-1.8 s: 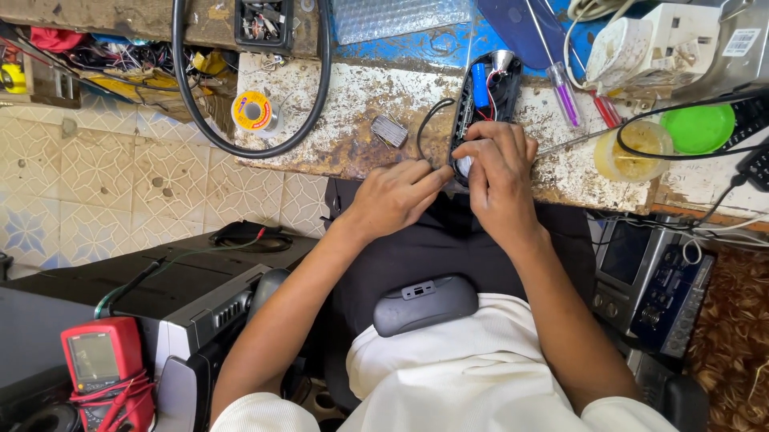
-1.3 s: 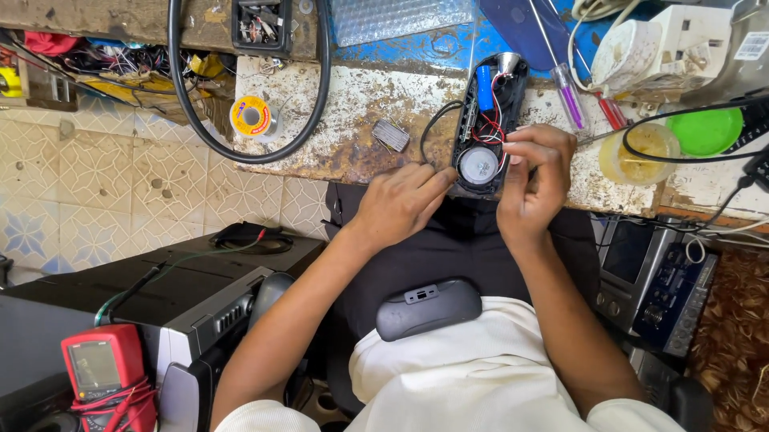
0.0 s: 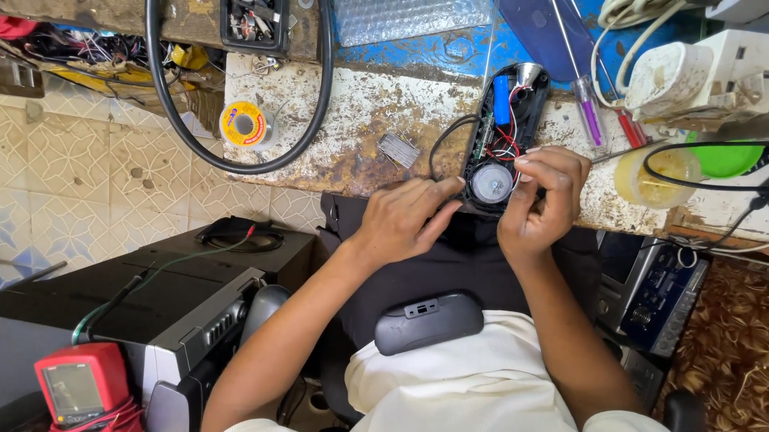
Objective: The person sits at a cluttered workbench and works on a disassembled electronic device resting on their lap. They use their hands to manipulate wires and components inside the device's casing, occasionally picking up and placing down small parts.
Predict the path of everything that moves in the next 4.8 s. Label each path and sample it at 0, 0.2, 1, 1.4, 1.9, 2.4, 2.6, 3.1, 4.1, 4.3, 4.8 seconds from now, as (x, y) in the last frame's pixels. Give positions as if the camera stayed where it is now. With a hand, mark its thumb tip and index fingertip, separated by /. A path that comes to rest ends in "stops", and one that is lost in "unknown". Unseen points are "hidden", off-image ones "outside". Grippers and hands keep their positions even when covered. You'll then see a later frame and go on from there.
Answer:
left hand: (458, 205)/(466, 183) (448, 196)/(456, 183) (442, 193)/(451, 188) (445, 198)/(450, 195) (456, 207)/(448, 197) stops
right hand: (530, 167)/(514, 165) (530, 169)/(513, 166) (531, 178)/(509, 176) (536, 178)/(510, 178) (535, 177)/(507, 179) (543, 174)/(522, 173) (546, 173)/(528, 171) (550, 170)/(536, 166) (552, 176)/(548, 165) stops

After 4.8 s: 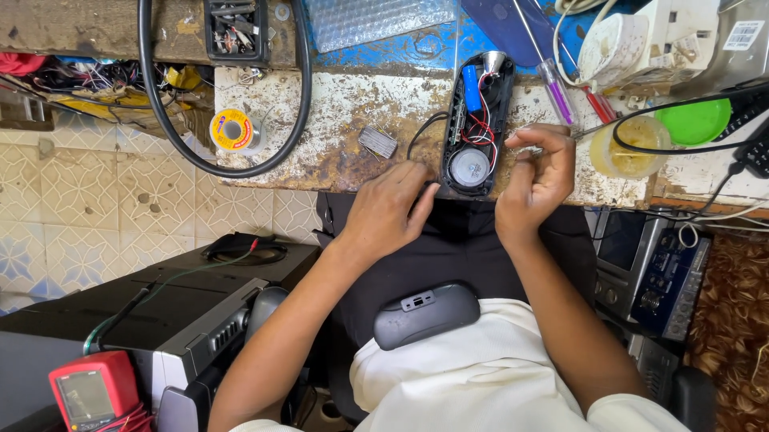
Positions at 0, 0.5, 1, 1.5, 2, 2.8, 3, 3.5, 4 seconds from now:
black wrist strap: (418, 131) (404, 131) (416, 131) (408, 126) (403, 121) (396, 119) (402, 138) (409, 159) (393, 159)
left hand: (434, 186)/(429, 185) (428, 178)/(429, 177) (446, 187)/(432, 181) (432, 177)/(431, 179) (427, 171)/(430, 172) (409, 174)/(415, 170) (422, 194)/(425, 191) (422, 202)/(433, 190) (434, 179)/(432, 165)
right hand: (523, 152)/(517, 141) (520, 151)/(511, 140) (503, 146)/(483, 142) (499, 148)/(467, 151) (502, 147)/(469, 151) (496, 149)/(481, 141) (501, 148)/(482, 142) (509, 147)/(486, 145) (502, 131)/(468, 144)

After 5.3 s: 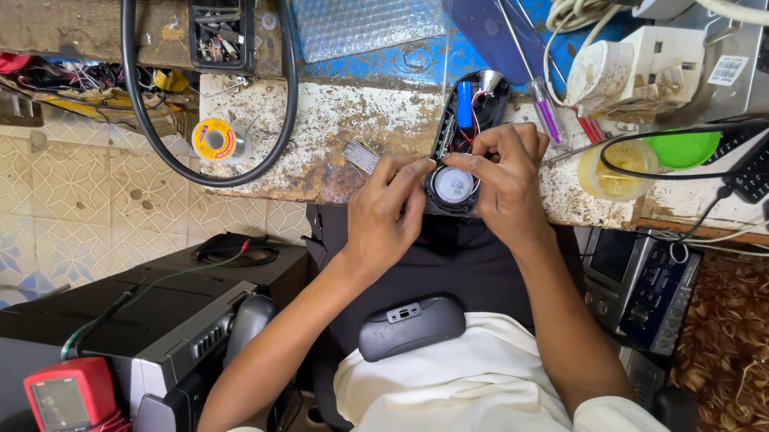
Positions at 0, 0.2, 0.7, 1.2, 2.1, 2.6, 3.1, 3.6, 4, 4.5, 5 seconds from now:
left hand: (419, 176)/(435, 163) (422, 177)/(434, 165) (431, 179)/(431, 174) (427, 182)/(425, 179) (433, 200)/(437, 185) (434, 206)/(438, 188) (465, 221)/(432, 190) (467, 215)/(430, 190) (445, 207)/(421, 176) (441, 205)/(419, 172) (440, 207)/(417, 170)
right hand: (480, 151)/(442, 160) (477, 152)/(444, 160) (476, 151)/(444, 157) (473, 156)/(439, 158) (475, 154)/(443, 164) (473, 154)/(442, 164) (475, 157)/(441, 164) (479, 160)/(440, 159) (507, 160)/(465, 151) (530, 144)/(500, 151) (533, 142)/(503, 152)

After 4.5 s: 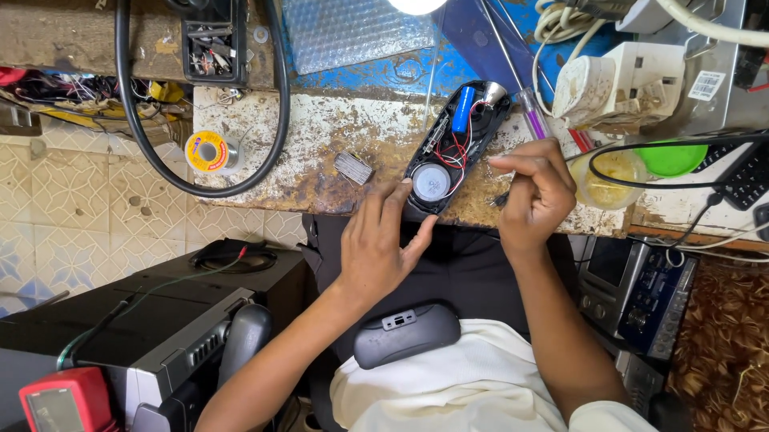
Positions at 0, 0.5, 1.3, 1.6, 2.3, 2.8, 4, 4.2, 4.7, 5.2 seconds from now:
left hand: (433, 215)/(410, 182) (432, 216)/(409, 181) (401, 204)/(401, 182) (399, 199)/(401, 178) (397, 200)/(390, 179) (390, 199)/(387, 184) (401, 192)/(398, 181) (396, 189)/(397, 182) (394, 192)/(394, 188) (393, 192)/(391, 188)
right hand: (519, 155)/(490, 162) (522, 153)/(493, 163) (488, 165)/(456, 159) (436, 185)/(428, 171) (411, 181)/(410, 180) (416, 172)/(409, 171) (429, 172)/(398, 178) (447, 166)/(420, 168) (459, 151)/(425, 162) (447, 153)/(413, 164)

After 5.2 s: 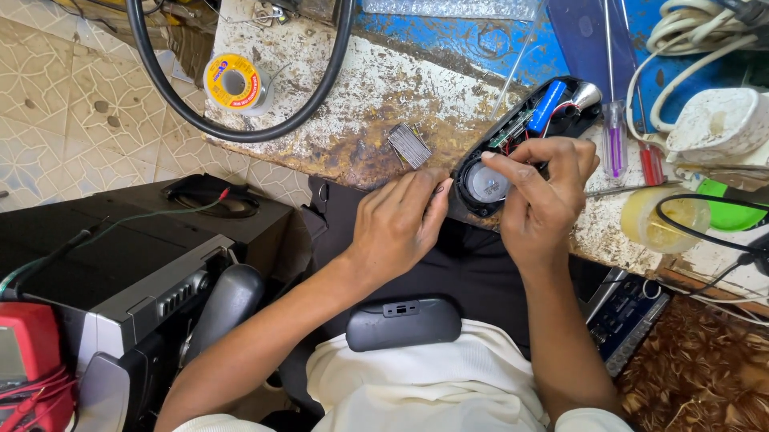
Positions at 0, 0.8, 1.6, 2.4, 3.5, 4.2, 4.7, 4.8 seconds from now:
open black speaker casing with blue battery: (525, 144) (522, 144) (522, 145) (524, 150) (523, 148) (511, 129) (503, 127) (503, 127)
left hand: (446, 185)/(445, 179) (448, 186)/(447, 180) (449, 188)/(446, 184) (449, 193)/(441, 198) (448, 189)/(437, 199) (477, 217)/(477, 205) (495, 227)/(512, 210) (489, 221)/(512, 208)
right hand: (526, 157)/(481, 159) (520, 164)/(473, 160) (505, 168)/(460, 174) (513, 185)/(484, 174) (497, 187)/(470, 174) (483, 212)/(484, 202) (509, 236)/(532, 215) (493, 232)/(536, 200)

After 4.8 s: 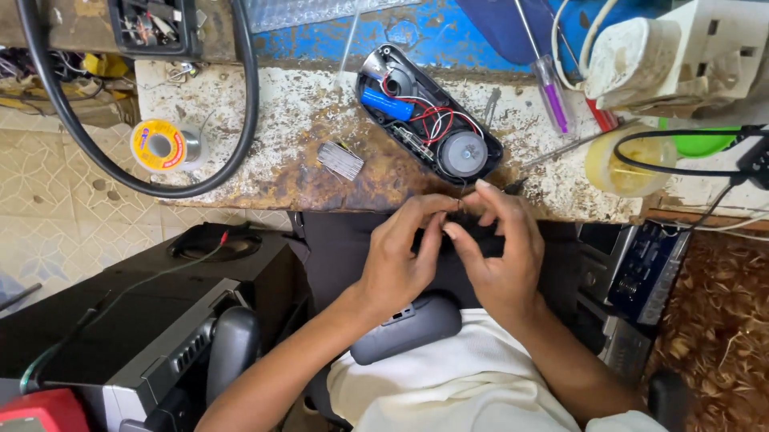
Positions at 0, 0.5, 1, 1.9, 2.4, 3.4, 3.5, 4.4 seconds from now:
left hand: (440, 214)/(456, 197) (438, 188)/(453, 161) (431, 171)/(442, 141) (451, 163)/(453, 149) (454, 158)/(451, 154) (450, 160)/(455, 158) (450, 161)/(454, 159) (446, 166)/(452, 159)
right hand: (451, 222)/(481, 182) (465, 198)/(473, 170) (495, 160)/(496, 148) (503, 165)/(498, 158) (491, 165)/(489, 160) (491, 180)/(473, 159) (489, 179)/(475, 157) (495, 165)/(479, 162)

